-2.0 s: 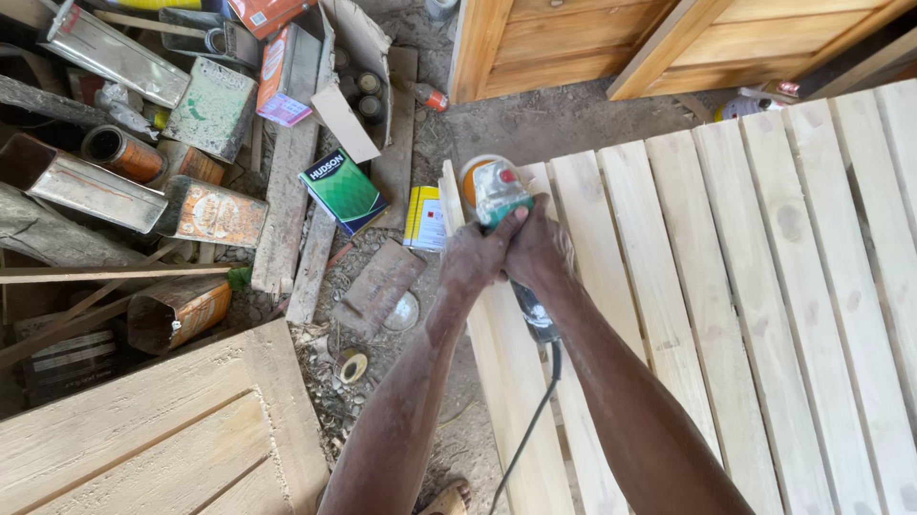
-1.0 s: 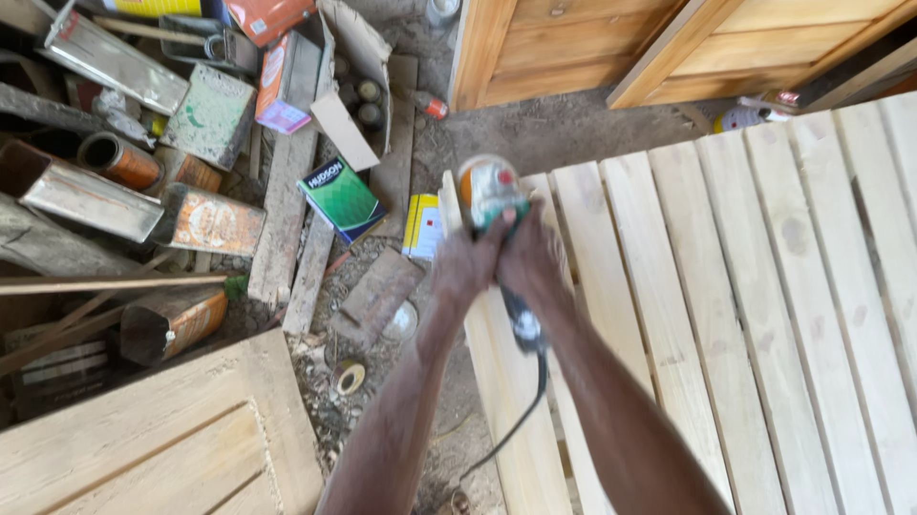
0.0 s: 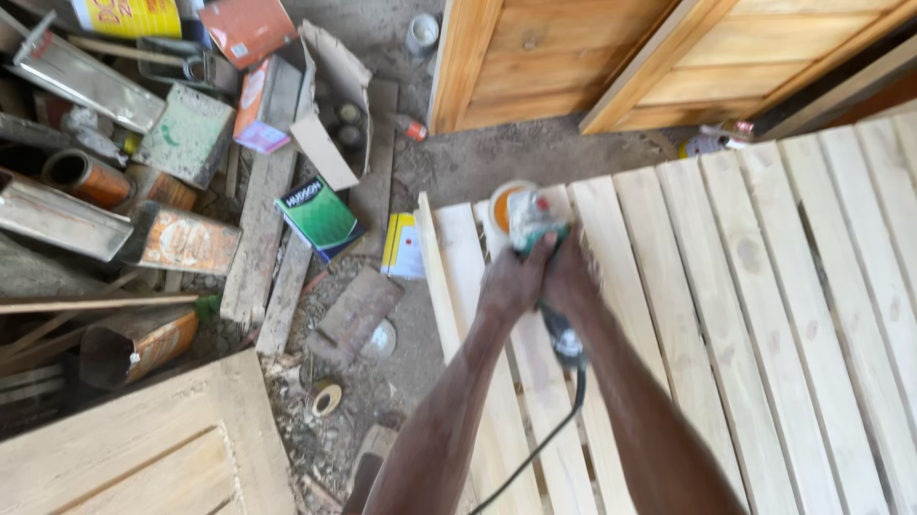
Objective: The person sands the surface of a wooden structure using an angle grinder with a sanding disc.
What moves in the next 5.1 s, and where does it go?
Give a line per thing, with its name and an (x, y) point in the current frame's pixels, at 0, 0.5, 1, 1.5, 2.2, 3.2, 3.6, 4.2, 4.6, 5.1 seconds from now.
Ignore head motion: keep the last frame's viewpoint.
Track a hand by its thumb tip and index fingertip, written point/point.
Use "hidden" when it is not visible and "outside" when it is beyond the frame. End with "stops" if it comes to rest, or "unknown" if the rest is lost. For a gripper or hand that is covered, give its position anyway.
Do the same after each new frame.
green angle grinder with orange sanding disc: (537, 237) (521, 256) (549, 427) (537, 290) (530, 290) (546, 408) (565, 509) (487, 334) (465, 216) (474, 246)
left hand: (552, 231)/(527, 266) (532, 246)/(510, 276) (561, 442)/(532, 430) (553, 293)/(529, 319) (542, 292)/(526, 311) (558, 423)/(536, 421) outside (498, 344)/(474, 356) (470, 217)/(449, 254) (471, 254)/(455, 287)
right hand: (516, 251)/(555, 226) (507, 269)/(549, 241) (542, 444)/(571, 418) (531, 311)/(566, 284) (521, 315)/(555, 291) (537, 434)/(569, 411) outside/(588, 500) (480, 350)/(510, 335) (458, 233)/(489, 226) (463, 278)/(503, 257)

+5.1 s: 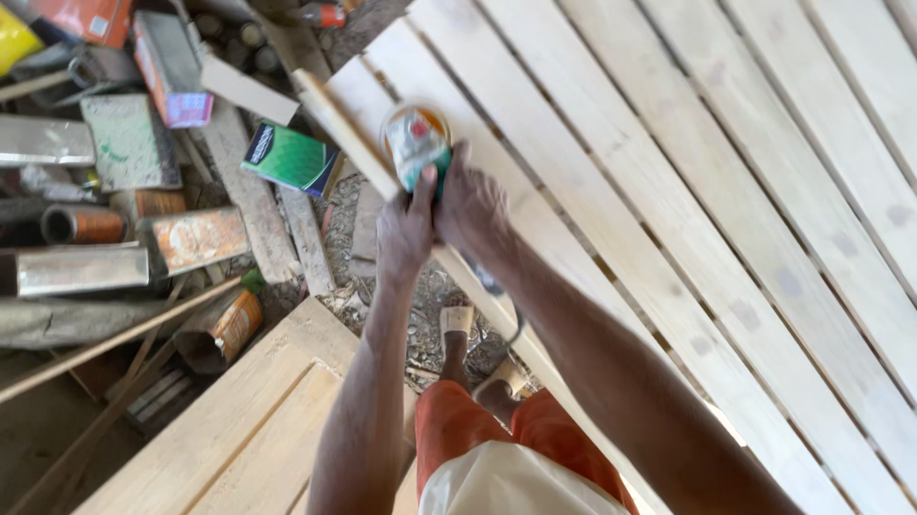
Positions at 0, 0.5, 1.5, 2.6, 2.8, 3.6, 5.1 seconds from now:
green angle grinder with orange sanding disc: (426, 162) (548, 323) (681, 506) (723, 498) (715, 492) (729, 506) outside
left hand: (422, 174)/(433, 214) (552, 342)/(550, 341) outside/(659, 502) outside/(726, 493) outside/(719, 491) outside outside
right hand: (428, 205)/(463, 158) (552, 358)/(581, 326) outside/(709, 503) outside/(741, 495) outside/(738, 489) outside/(758, 514) outside

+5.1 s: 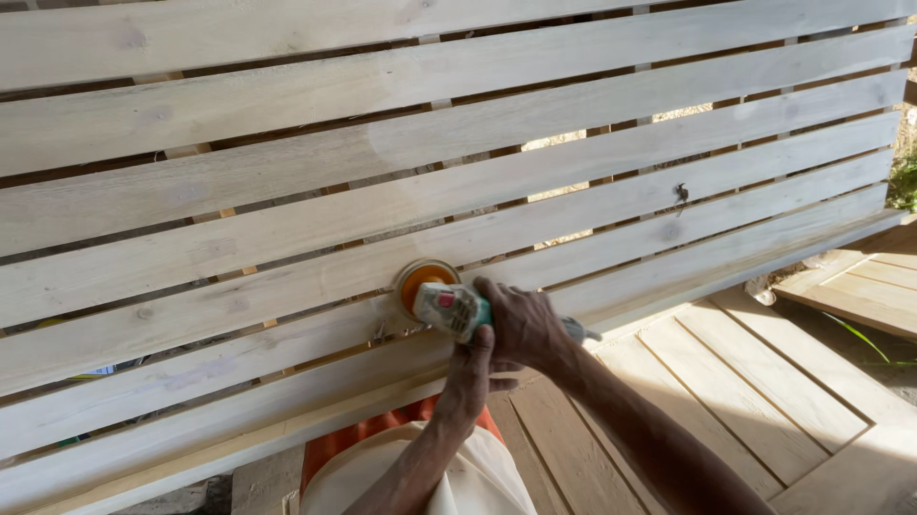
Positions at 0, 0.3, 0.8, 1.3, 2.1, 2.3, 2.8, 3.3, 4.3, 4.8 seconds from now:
green angle grinder with orange sanding disc: (467, 313) (577, 286) (685, 222) (599, 248) (575, 310) (533, 341) (542, 341) (453, 363) (626, 305) (473, 362)
left hand: (485, 330)/(483, 317) (604, 291)/(574, 279) (717, 225)/(662, 226) (636, 254)/(609, 250) (604, 320)/(584, 312) (563, 350)/(558, 347) (571, 354)/(572, 348) (477, 379)/(501, 385) (663, 316)/(649, 314) (490, 374)/(513, 372)
right hand: (474, 335)/(480, 290) (577, 316)/(582, 258) (677, 242)/(689, 195) (602, 278)/(606, 230) (581, 334)/(573, 278) (543, 356)/(535, 305) (551, 366)/(542, 310) (481, 380)/(463, 328) (632, 325)/(618, 276) (484, 376)/(480, 336)

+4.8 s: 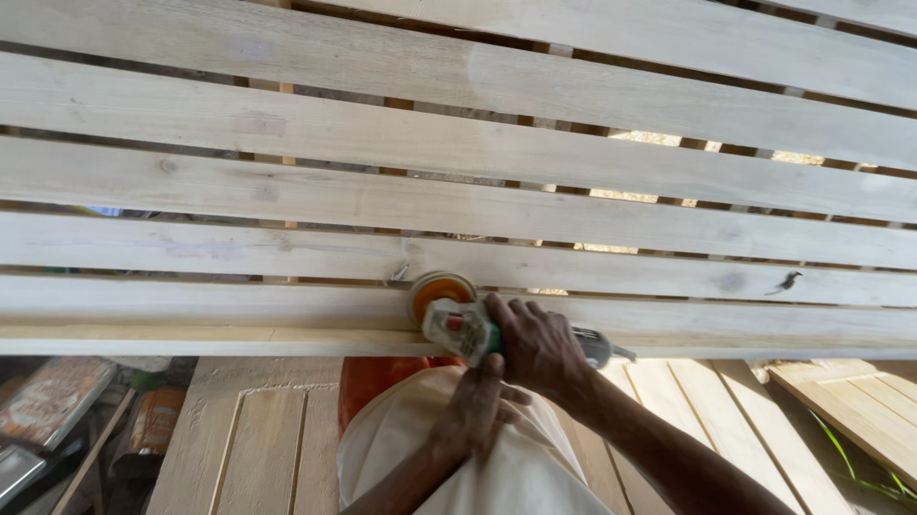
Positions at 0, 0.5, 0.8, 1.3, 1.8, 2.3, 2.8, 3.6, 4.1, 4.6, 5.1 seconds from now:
green angle grinder with orange sanding disc: (474, 333) (344, 323) (432, 315) (517, 318) (382, 296) (437, 275) (462, 244) (393, 225) (298, 208) (17, 173) outside
left hand: (491, 353)/(510, 358) (359, 343)/(404, 341) (447, 343)/(468, 349) (538, 341)/(530, 330) (394, 318)/(416, 303) (446, 302)/(451, 271) (476, 267)/(475, 243) (401, 244)/(400, 219) (297, 220)/(322, 204) outside/(65, 171) outside
right hand: (480, 351)/(492, 310) (370, 333)/(375, 289) (440, 340)/(452, 290) (509, 345)/(533, 292) (398, 321)/(411, 273) (437, 302)/(460, 261) (459, 284)/(487, 238) (389, 274)/(426, 215) (299, 247)/(338, 197) (33, 225)/(67, 153) outside

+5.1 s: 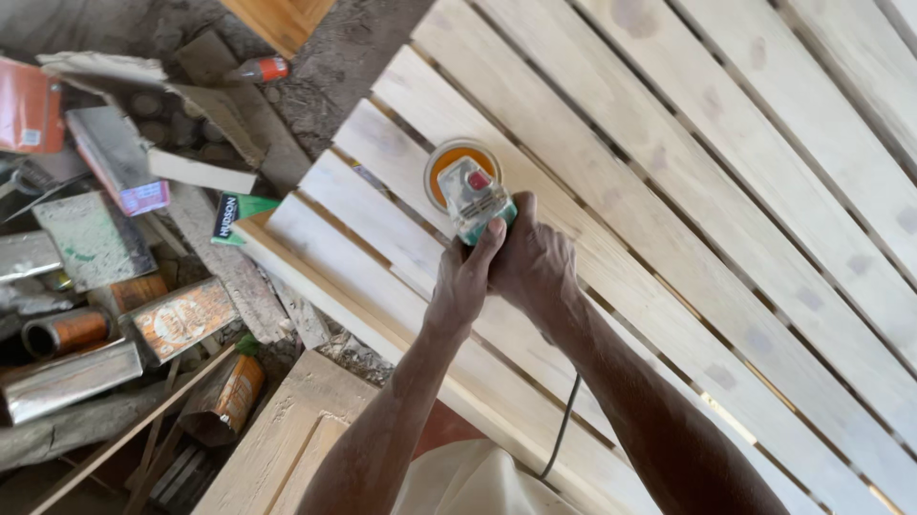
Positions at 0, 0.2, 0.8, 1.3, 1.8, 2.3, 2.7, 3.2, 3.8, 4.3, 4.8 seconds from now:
green angle grinder with orange sanding disc: (484, 212) (438, 172) (417, 247) (408, 228) (400, 209) (476, 260) (614, 372) (737, 489) (705, 474) outside outside
left hand: (496, 220)/(504, 218) (439, 179)/(450, 184) (423, 258)/(434, 246) (417, 225)/(414, 235) (405, 224)/(417, 229) (487, 278)/(489, 258) (640, 402)/(624, 365) outside/(737, 488) outside/(704, 468) outside outside
right hand: (473, 252)/(517, 213) (436, 200)/(471, 175) (429, 271)/(451, 234) (413, 252)/(438, 212) (399, 242)/(431, 206) (477, 289)/(511, 263) (598, 402)/(642, 371) (715, 504)/(755, 492) (677, 494)/(718, 477) outside outside

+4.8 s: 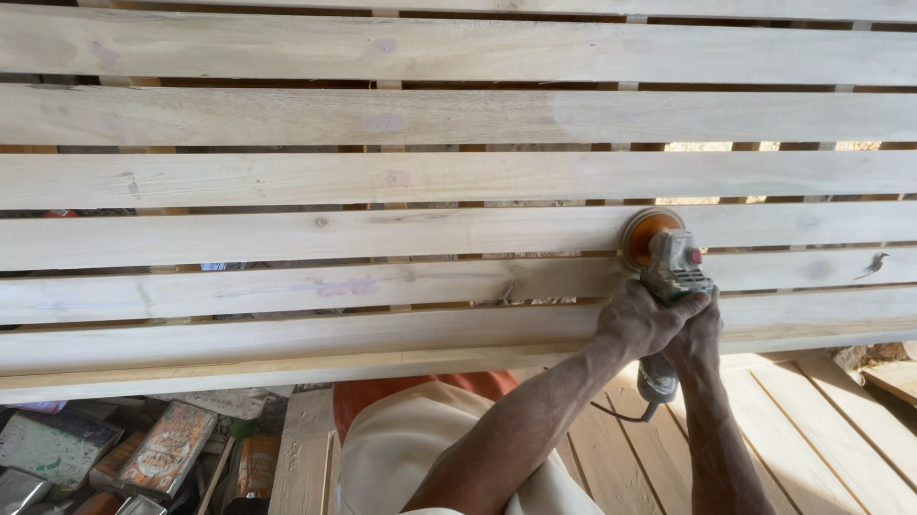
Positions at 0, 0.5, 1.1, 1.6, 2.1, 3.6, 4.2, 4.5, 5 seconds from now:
green angle grinder with orange sanding disc: (676, 279) (369, 319) (8, 336) outside outside outside (140, 342) (211, 342) (379, 313)
left hand: (703, 300)/(669, 309) (383, 332)/(392, 310) outside/(54, 326) outside/(3, 346) outside outside (139, 355)/(176, 332) (212, 357)/(243, 333) (385, 326)/(388, 299)
right hand: (644, 299)/(684, 288) (380, 343)/(394, 300) (40, 357)/(37, 309) outside outside outside (153, 366)/(166, 326) (234, 359)/(247, 324) (389, 332)/(407, 297)

